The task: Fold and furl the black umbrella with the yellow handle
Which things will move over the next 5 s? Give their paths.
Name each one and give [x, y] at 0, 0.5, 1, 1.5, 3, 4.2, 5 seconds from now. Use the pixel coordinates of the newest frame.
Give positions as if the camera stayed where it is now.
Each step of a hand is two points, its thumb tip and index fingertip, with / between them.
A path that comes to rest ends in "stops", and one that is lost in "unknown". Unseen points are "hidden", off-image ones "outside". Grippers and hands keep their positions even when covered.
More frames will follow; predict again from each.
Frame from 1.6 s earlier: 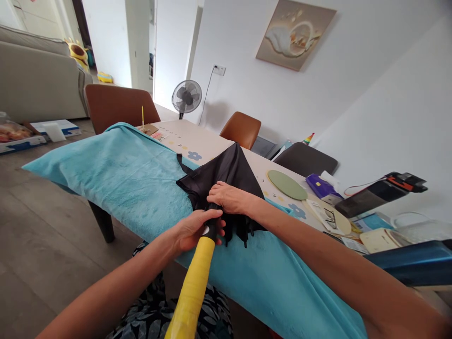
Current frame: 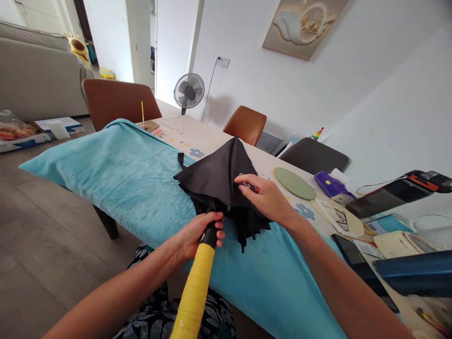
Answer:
black umbrella with yellow handle: [221, 186] [220, 187] [221, 187] [222, 187] [218, 185] [215, 186] [212, 189]
left hand: [223, 215]/[220, 219] [219, 208]/[222, 218] [215, 213]/[221, 224] [228, 217]/[223, 222] [211, 207]/[215, 210] [214, 206]/[216, 212] [212, 206]/[216, 221]
right hand: [243, 185]/[233, 182] [227, 196]/[217, 193] [226, 198]/[218, 196] [224, 202]/[220, 204] [254, 201]/[256, 188] [241, 144]/[230, 140] [219, 153]/[210, 153]

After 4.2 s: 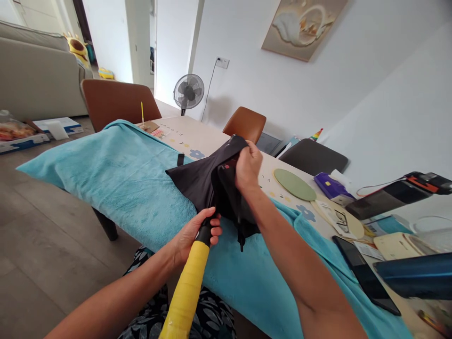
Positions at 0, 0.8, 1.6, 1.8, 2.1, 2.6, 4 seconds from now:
left hand: [215, 208]/[217, 214] [213, 208]/[217, 224] [224, 217]/[219, 226] [225, 220]/[219, 227] [224, 220]/[218, 226] [224, 223]/[221, 226] [208, 210]/[205, 212]
right hand: [242, 146]/[231, 142] [220, 155]/[211, 154] [217, 158]/[209, 160] [205, 155]/[199, 158] [201, 153]/[199, 150] [202, 210]/[206, 215] [226, 222]/[219, 219]

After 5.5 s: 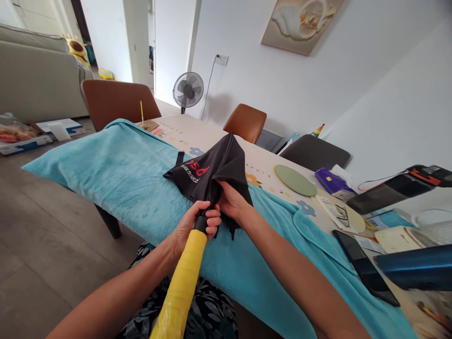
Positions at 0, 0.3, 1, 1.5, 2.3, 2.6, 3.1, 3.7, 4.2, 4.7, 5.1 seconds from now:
left hand: [210, 204]/[216, 205] [215, 208]/[223, 214] [214, 204]/[217, 206] [214, 206]/[216, 208] [212, 202]/[217, 208] [211, 201]/[219, 212] [209, 200]/[219, 209] [218, 209]/[216, 217] [225, 214]/[222, 218] [221, 209]/[217, 216] [204, 197]/[209, 195]

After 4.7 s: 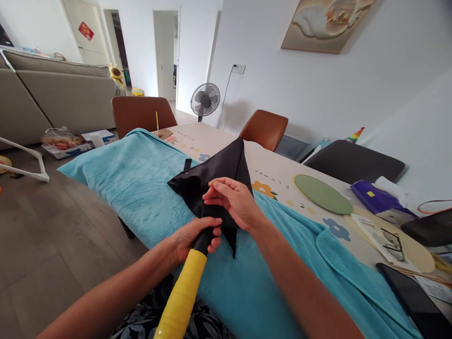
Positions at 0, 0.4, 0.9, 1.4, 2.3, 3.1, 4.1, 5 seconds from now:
left hand: [221, 220]/[216, 228] [202, 205]/[207, 204] [205, 211]/[208, 210] [210, 214]/[212, 217] [205, 203]/[216, 219] [227, 228]/[224, 232] [214, 220]/[210, 224] [212, 220]/[209, 221]
right hand: [217, 181]/[213, 184] [266, 164]/[263, 162] [250, 184]/[251, 185] [246, 177]/[246, 180] [218, 202]/[209, 206] [219, 207]/[214, 210] [269, 164]/[264, 160] [238, 212]/[237, 198]

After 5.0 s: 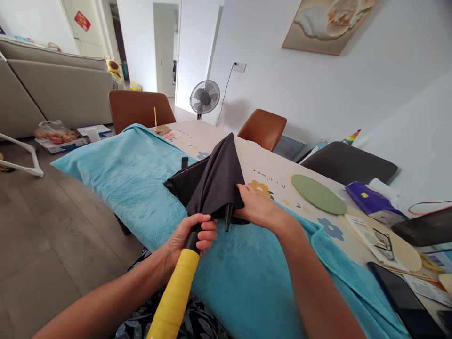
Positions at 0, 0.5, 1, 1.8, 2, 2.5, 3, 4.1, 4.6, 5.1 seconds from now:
black umbrella with yellow handle: [213, 188] [214, 188] [201, 189] [199, 188] [202, 187] [195, 178] [201, 187] [215, 193] [211, 195] [203, 193]
left hand: [209, 218]/[206, 219] [211, 217]/[206, 224] [207, 207]/[211, 222] [219, 224]/[213, 232] [215, 222]/[210, 230] [192, 192]/[210, 189] [200, 213]/[214, 211] [201, 226]/[194, 235] [206, 228]/[199, 236] [210, 221]/[201, 236]
right hand: [235, 210]/[235, 196] [263, 174]/[258, 169] [202, 158]/[201, 146] [195, 155]/[196, 146] [164, 175]/[163, 153] [231, 183]/[232, 183] [230, 179]/[209, 183] [268, 183]/[271, 187] [266, 165]/[270, 165] [201, 144]/[201, 147]

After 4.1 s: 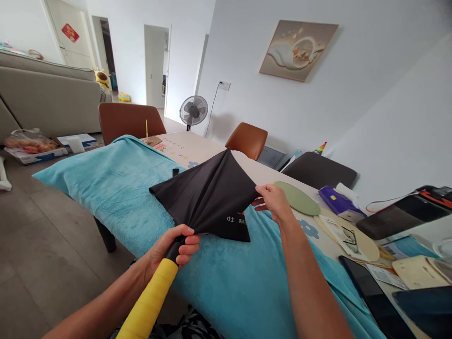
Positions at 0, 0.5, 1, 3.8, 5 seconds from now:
black umbrella with yellow handle: [206, 200] [202, 201] [195, 200] [205, 212] [220, 218]
left hand: [194, 232]/[187, 240] [198, 233]/[192, 240] [202, 226]/[194, 241] [189, 236]/[195, 247] [198, 254]/[213, 271]
right hand: [252, 189]/[255, 193] [249, 173]/[252, 173] [192, 155]/[193, 158] [232, 204]/[232, 201] [245, 182]/[239, 183]

